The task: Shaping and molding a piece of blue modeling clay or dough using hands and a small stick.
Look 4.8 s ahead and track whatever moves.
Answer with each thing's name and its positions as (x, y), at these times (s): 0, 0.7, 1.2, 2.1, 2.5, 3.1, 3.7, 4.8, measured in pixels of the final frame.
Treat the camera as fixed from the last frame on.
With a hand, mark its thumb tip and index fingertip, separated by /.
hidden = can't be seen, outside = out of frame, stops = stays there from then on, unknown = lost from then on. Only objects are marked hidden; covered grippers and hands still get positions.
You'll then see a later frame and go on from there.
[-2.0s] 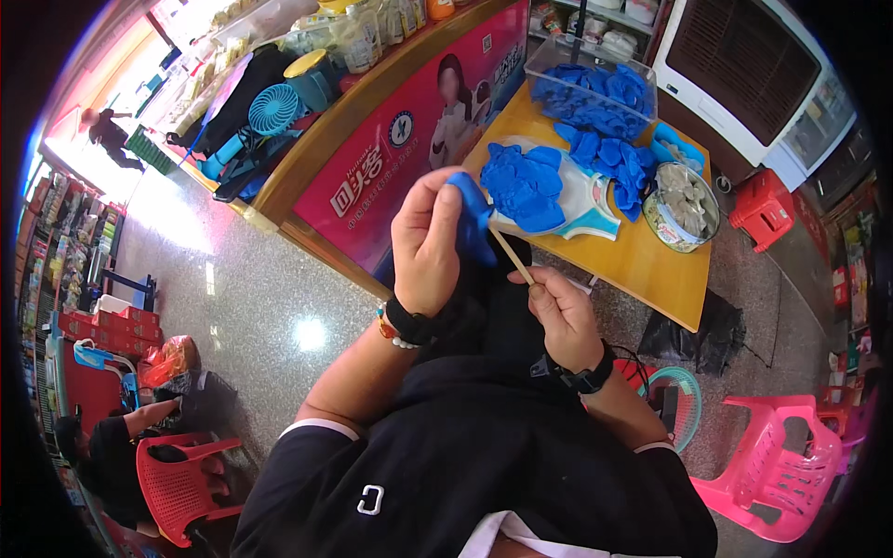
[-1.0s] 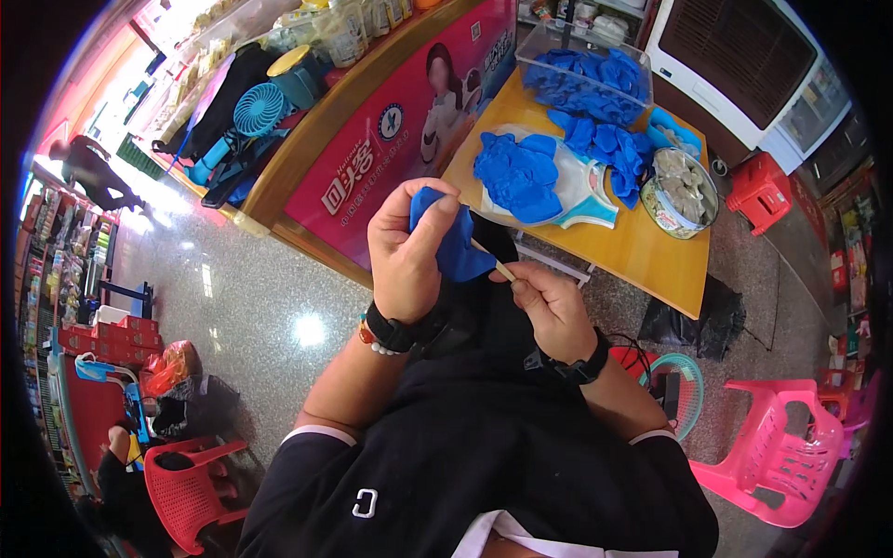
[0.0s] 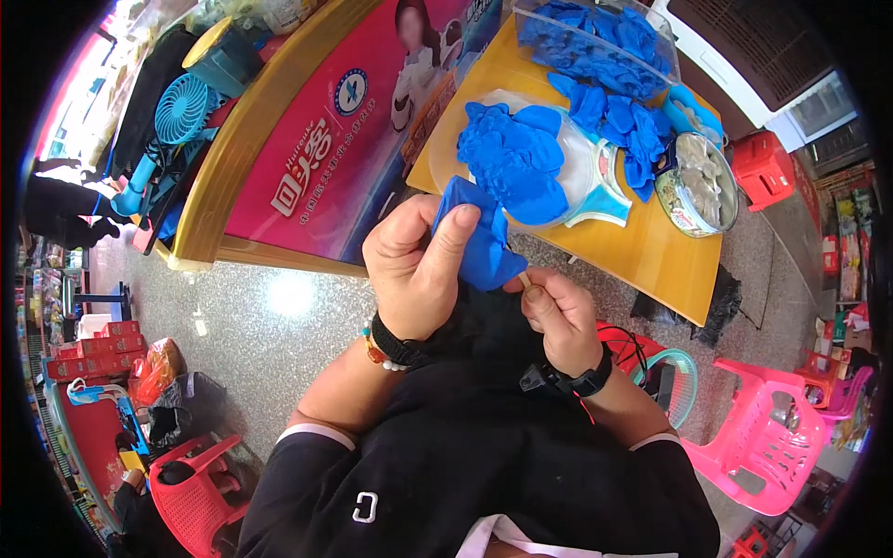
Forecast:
blue petal-shaped piece: (484, 243) (463, 242) (476, 260) (491, 209) (489, 208) (473, 235) (483, 246) (491, 252)
thin wooden stick: (525, 280) (523, 274) (527, 283) (550, 249) (544, 245) (523, 262) (528, 268) (527, 276)
left hand: (473, 214)/(472, 222) (465, 239)/(456, 193) (452, 253)/(456, 251) (474, 246)/(475, 259) (481, 248)/(475, 193) (434, 211)/(445, 236) (467, 219)/(477, 197) (473, 219)/(492, 222)
right hand: (530, 288)/(512, 286) (557, 300)/(543, 288) (567, 303)/(551, 292) (562, 289)/(544, 280) (565, 281)/(544, 275) (545, 297)/(524, 293) (550, 300)/(529, 293) (541, 295)/(517, 291)

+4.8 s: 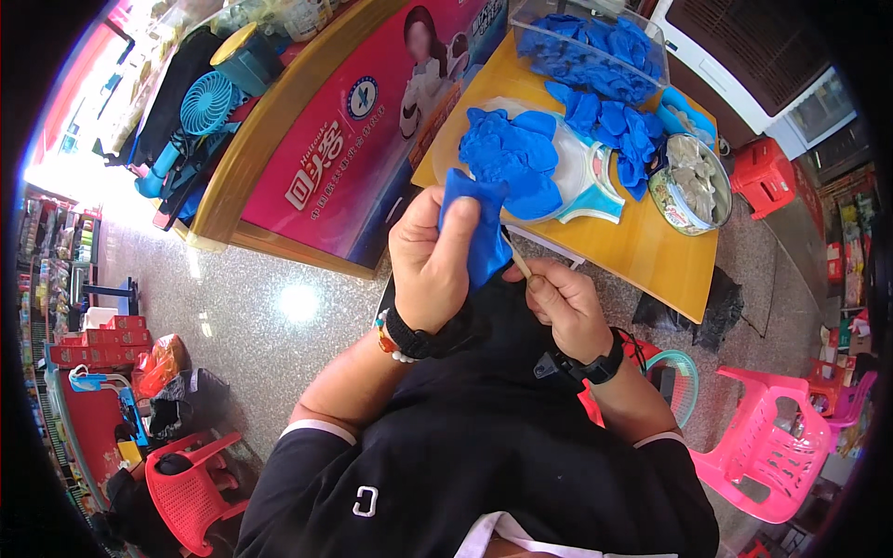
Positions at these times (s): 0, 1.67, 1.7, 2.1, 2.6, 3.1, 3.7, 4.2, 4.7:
blue petal-shaped piece: (481, 229) (474, 191) (474, 190) (483, 199) (489, 204) (487, 207) (472, 222) (480, 260) (474, 235)
left hand: (465, 198)/(483, 202) (431, 177)/(445, 181) (429, 177)/(443, 179) (451, 174)/(472, 168) (449, 180)/(472, 166) (455, 182)/(477, 186) (468, 201)/(471, 188) (509, 231)/(510, 222) (459, 198)/(478, 187)

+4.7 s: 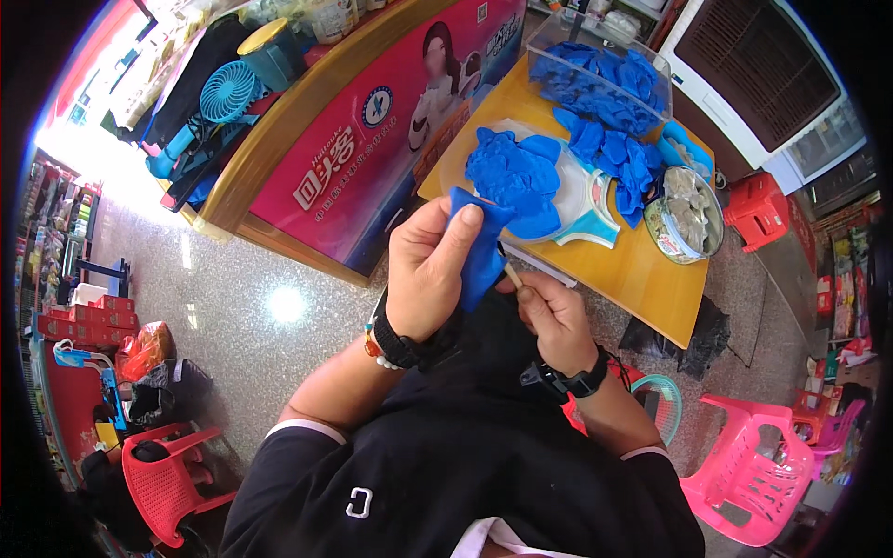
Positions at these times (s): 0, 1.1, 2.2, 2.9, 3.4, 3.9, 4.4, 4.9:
blue petal-shaped piece: (481, 248) (471, 257) (467, 224) (451, 217) (468, 221) stops
thin wooden stick: (512, 275) (506, 272) (508, 263) (486, 275) (498, 272) stops
left hand: (471, 212)/(489, 204) (476, 221)/(491, 228) (445, 206)/(469, 210) (428, 201)/(452, 203) (476, 219)/(483, 222) (479, 218)/(482, 225) (486, 223)/(488, 229) (490, 224)/(490, 234)
right hand: (521, 288)/(503, 286) (520, 291)/(505, 285) (523, 281)/(516, 263) (507, 300)/(483, 298) (510, 292)/(490, 290) (509, 291)/(491, 285) (506, 298)/(485, 296) (505, 298)/(488, 291)

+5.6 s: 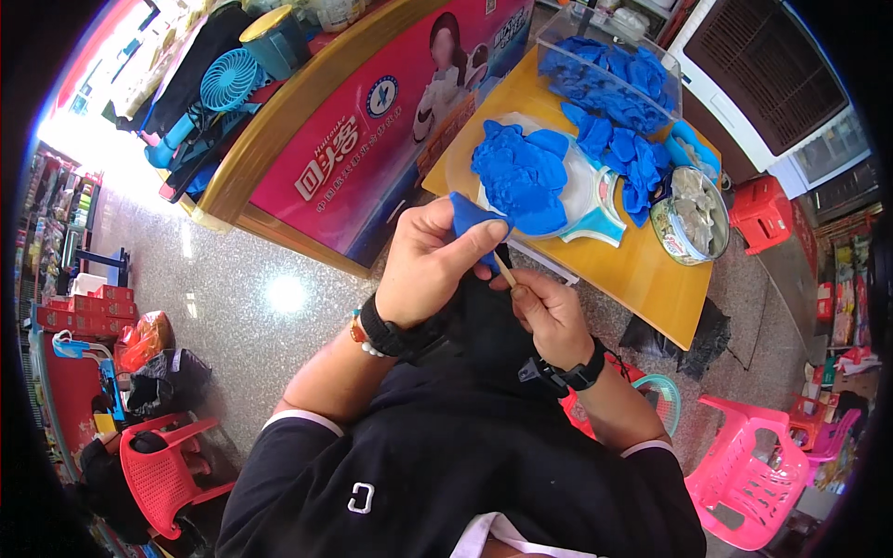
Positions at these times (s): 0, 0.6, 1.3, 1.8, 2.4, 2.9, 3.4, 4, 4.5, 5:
blue petal-shaped piece: (477, 225) (474, 208) (471, 215) (491, 231) (484, 225) (491, 231) (499, 227) (497, 228) (481, 225) (483, 216)
thin wooden stick: (505, 272) (510, 267) (513, 265) (513, 279) (518, 264) (513, 268) (531, 260) (529, 262) (522, 263) (520, 261)
left hand: (499, 227)/(501, 235) (450, 189)/(482, 187) (456, 200)/(459, 159) (459, 206)/(472, 206) (451, 193)/(475, 189) (471, 205)/(479, 199) (469, 205)/(483, 199) (472, 205)/(484, 208) (449, 200)/(461, 200) (450, 186)/(467, 197)
right hand: (513, 289)/(497, 283) (521, 286)/(500, 283) (526, 282)/(507, 283) (521, 296)/(498, 297) (529, 280)/(514, 268) (518, 284)/(507, 278) (541, 271)/(536, 261) (534, 279)/(526, 272) (539, 281)/(535, 265) (538, 282)/(525, 271)

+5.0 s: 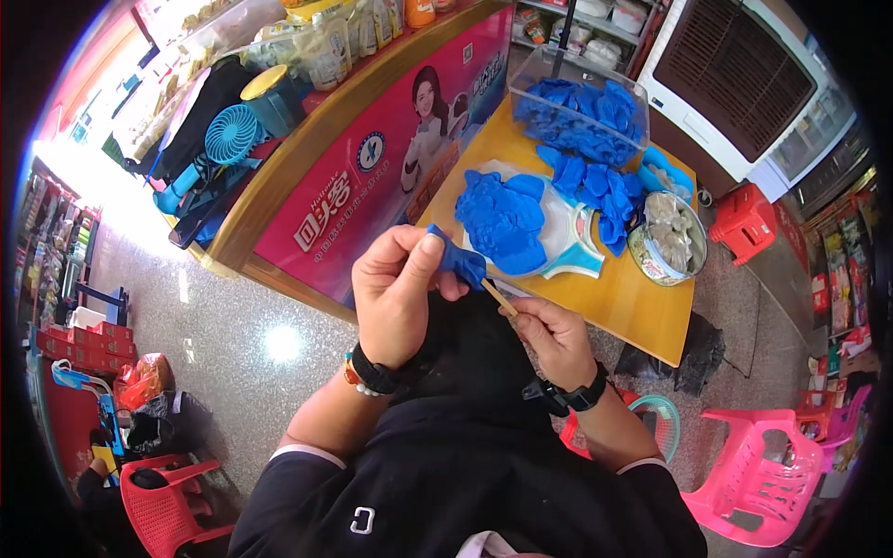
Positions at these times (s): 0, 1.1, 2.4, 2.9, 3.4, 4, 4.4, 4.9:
blue petal-shaped piece: (460, 261) (463, 279) (458, 290) (448, 282) (443, 281) (453, 281) (441, 272) (450, 274)
thin wooden stick: (501, 299) (500, 312) (487, 316) (480, 308) (480, 304) (481, 306) (475, 304) (491, 313)
left hand: (430, 236)/(445, 245) (437, 252)/(448, 240) (473, 271)/(478, 274) (463, 255)/(468, 262) (450, 247)/(456, 251) (446, 253)/(461, 245) (404, 243)/(429, 227) (434, 252)/(446, 258)
right hand: (518, 317)/(506, 308) (514, 328)/(499, 323) (501, 331)/(483, 328) (498, 326)/(480, 326) (502, 327)/(488, 322) (498, 324)/(480, 323) (497, 329)/(476, 332) (503, 326)/(482, 329)

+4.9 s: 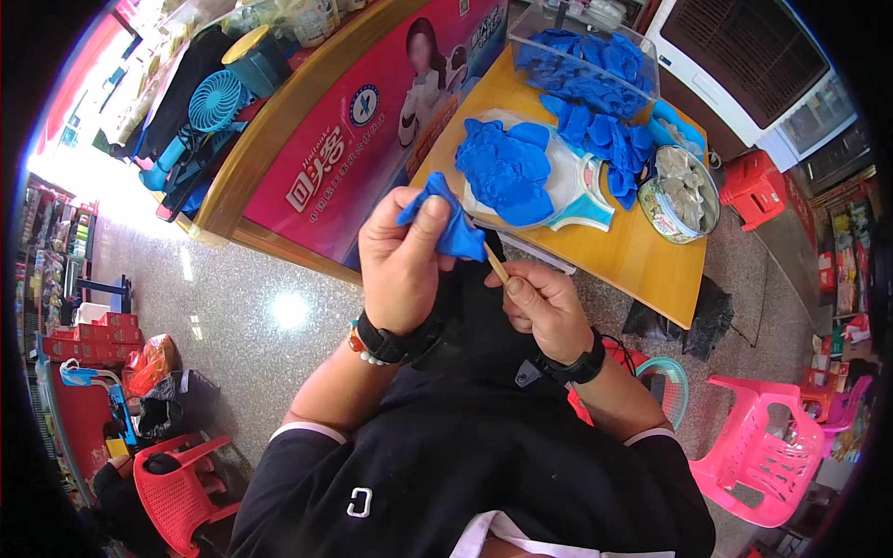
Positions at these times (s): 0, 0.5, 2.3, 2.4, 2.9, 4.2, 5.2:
blue petal-shaped piece: (449, 222) (462, 220) (510, 212) (501, 208) (502, 218) (641, 147) hidden
thin wooden stick: (497, 265) (503, 263) (606, 153) (623, 151) (598, 156) (680, 124) (587, 169)
left hand: (431, 198)/(444, 204) (447, 202)/(464, 212) (462, 214)/(489, 202) (474, 220)/(483, 217) (470, 192)/(484, 200) (501, 224)/(501, 210) (514, 199)/(512, 203)
right hand: (510, 279)/(487, 283) (511, 275)/(489, 274) (553, 214)/(543, 197) (554, 218)/(546, 195) (529, 218)/(532, 221) (650, 143)/(651, 139) (583, 206)/(599, 185)

